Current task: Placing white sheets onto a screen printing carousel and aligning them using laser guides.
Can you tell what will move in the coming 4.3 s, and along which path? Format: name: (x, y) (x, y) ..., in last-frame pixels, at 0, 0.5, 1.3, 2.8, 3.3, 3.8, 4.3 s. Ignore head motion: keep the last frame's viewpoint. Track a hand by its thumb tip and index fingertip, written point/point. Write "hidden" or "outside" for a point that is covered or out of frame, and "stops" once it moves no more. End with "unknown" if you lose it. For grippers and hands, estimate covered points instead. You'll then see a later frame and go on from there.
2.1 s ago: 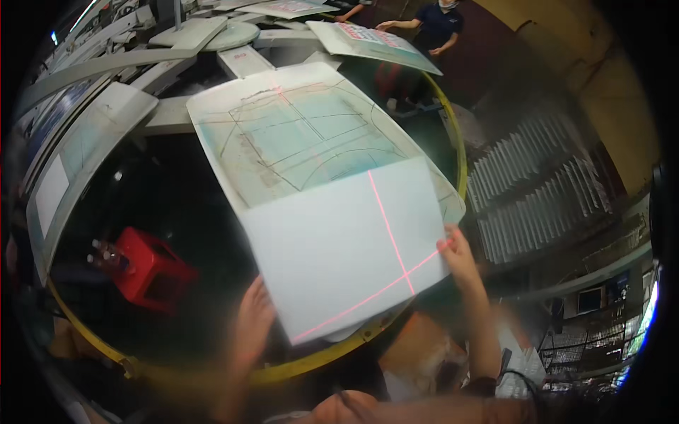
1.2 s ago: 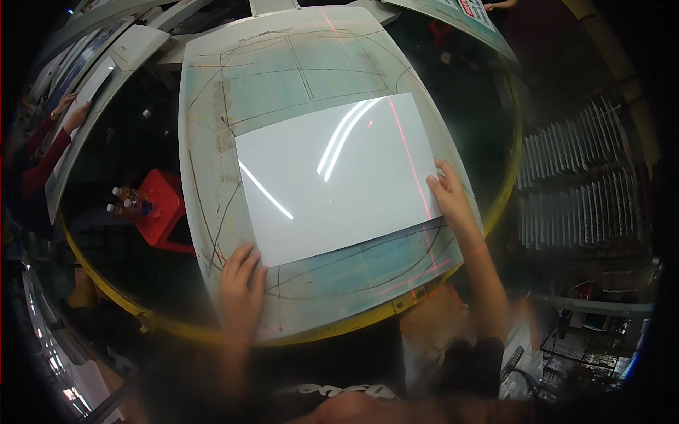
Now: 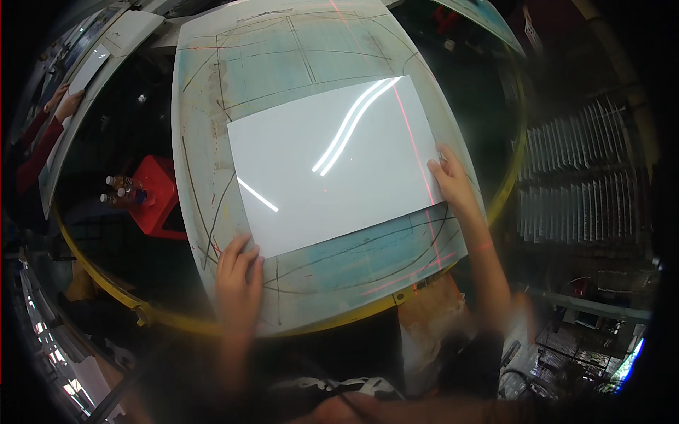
glossy white sheet: (331, 163) (330, 162) (330, 167) (329, 168) (340, 169) (363, 189) (373, 200)
right hand: (429, 160)/(428, 146) (431, 159)/(429, 144) (426, 161)/(428, 140) (419, 164)/(423, 145) (410, 161)/(416, 138) (405, 218)/(415, 194) (451, 372)/(462, 363)

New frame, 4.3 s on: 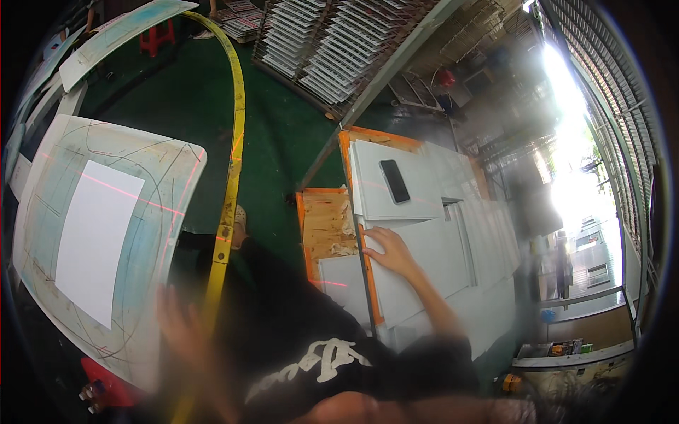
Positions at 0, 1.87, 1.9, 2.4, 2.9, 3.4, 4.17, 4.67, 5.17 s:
glossy white sheet: (424, 260) (424, 260) (424, 260) (424, 260) (424, 260) (420, 266) (339, 243) (75, 238) (89, 235)
right hand: (364, 249)/(364, 233) (367, 249)/(367, 232) (367, 249)/(367, 232) (369, 250)/(368, 234) (371, 247)/(371, 233) (370, 249)/(369, 234) (271, 231)/(269, 216) (176, 139)/(169, 124) (131, 159)/(128, 149)

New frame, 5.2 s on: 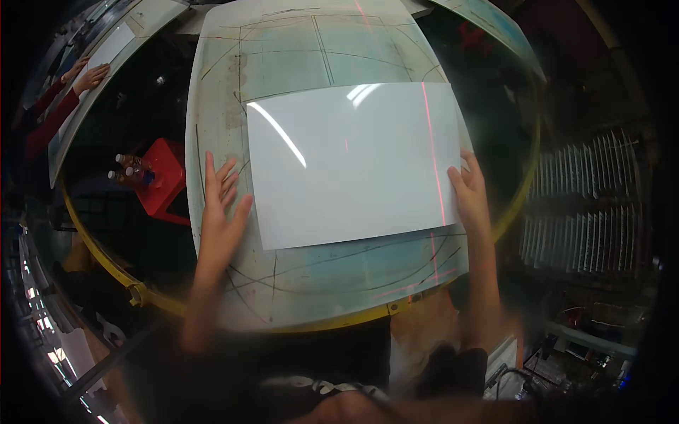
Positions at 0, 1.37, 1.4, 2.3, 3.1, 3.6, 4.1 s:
glossy white sheet: (355, 164) (339, 171) (337, 172) (341, 174) (346, 174) (348, 177) (355, 193)
left hand: (244, 195)/(225, 162) (257, 259)/(255, 250) (257, 259)/(255, 250) unknown
right hand: (449, 167)/(450, 150) (440, 168)/(442, 150) (440, 168)/(443, 149) (432, 171)/(438, 149) (426, 167)/(434, 146) (421, 164)/(430, 144) (432, 187)/(442, 164)

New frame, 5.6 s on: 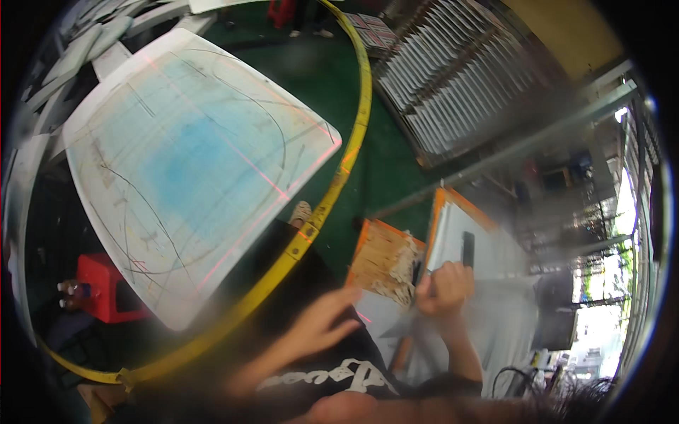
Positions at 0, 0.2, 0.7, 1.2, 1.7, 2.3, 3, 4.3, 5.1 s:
glossy white sheet: (467, 313) (400, 262) (217, 176) (177, 156) (176, 167) (174, 171) (193, 178) (174, 173) (183, 164)
left hand: (354, 321)/(359, 295) (348, 310)/(351, 294) (182, 242)/(179, 231) (152, 268)/(146, 255) (160, 271)/(154, 262) (161, 272)/(155, 265) unknown
right hand: (425, 281)/(433, 286) (311, 263)/(319, 242) (321, 146)/(323, 123) (258, 122)/(258, 110) (255, 129)/(256, 119) (254, 130)/(256, 119) (253, 134)/(256, 114) (250, 137)/(250, 117) (323, 191)/(325, 164)

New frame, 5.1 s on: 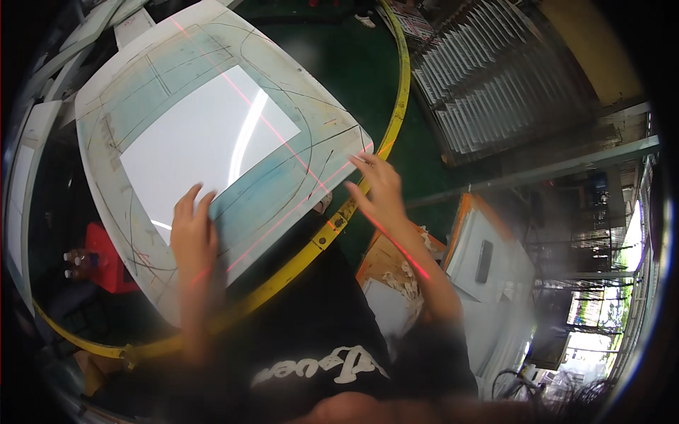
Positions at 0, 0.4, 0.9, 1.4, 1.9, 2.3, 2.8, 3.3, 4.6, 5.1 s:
glossy white sheet: (204, 148) (204, 146) (192, 157) (192, 157) (192, 157) (192, 157) (192, 157) hidden hidden hidden
glossy white sheet: hidden (471, 337) (471, 337) (466, 332) (488, 307) (434, 320) (357, 224) (219, 160) (191, 152) (194, 153)
left hand: (199, 216)/(207, 192) (205, 190)/(224, 169) (218, 202)/(232, 175) (393, 327)/(402, 306) (390, 324)/(399, 316) (381, 317)/(395, 308) (280, 259)/(284, 243) (173, 220)/(172, 201) (176, 259)/(170, 252) (175, 258)/(171, 252)
right hand: (351, 186)/(356, 158) (439, 283)/(447, 267) (425, 295)/(430, 285) (441, 276)/(445, 284) (424, 290)/(443, 285) (404, 326)/(435, 318) (464, 187)/(471, 165) (333, 125)/(326, 112) (284, 113)/(281, 106) (288, 114)/(285, 108)

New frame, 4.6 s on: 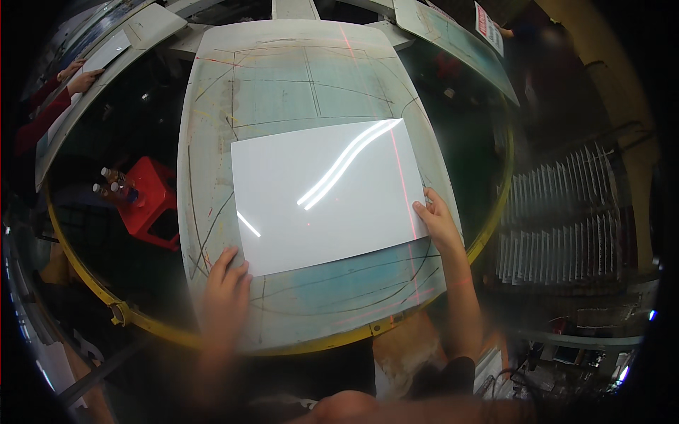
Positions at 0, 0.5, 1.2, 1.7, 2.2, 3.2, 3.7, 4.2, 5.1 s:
glossy white sheet: (327, 196) (327, 198) (326, 198) (324, 201) (323, 201) (317, 186) stops
left hand: (246, 279)/(243, 269) (246, 279)/(245, 271) (245, 278)/(243, 270) (243, 278)/(242, 269) (242, 277)/(241, 269) (240, 296)/(235, 269) (307, 329)/(319, 311) (315, 345)/(329, 327) (340, 351)/(360, 337)
right hand: (414, 203)/(411, 192) (415, 206)/(413, 196) (415, 207)/(419, 187) (411, 210)/(417, 189) (410, 211)/(416, 190) (417, 332)/(434, 311) (429, 411)/(442, 405) (434, 413)/(444, 408) (436, 403)/(441, 403)

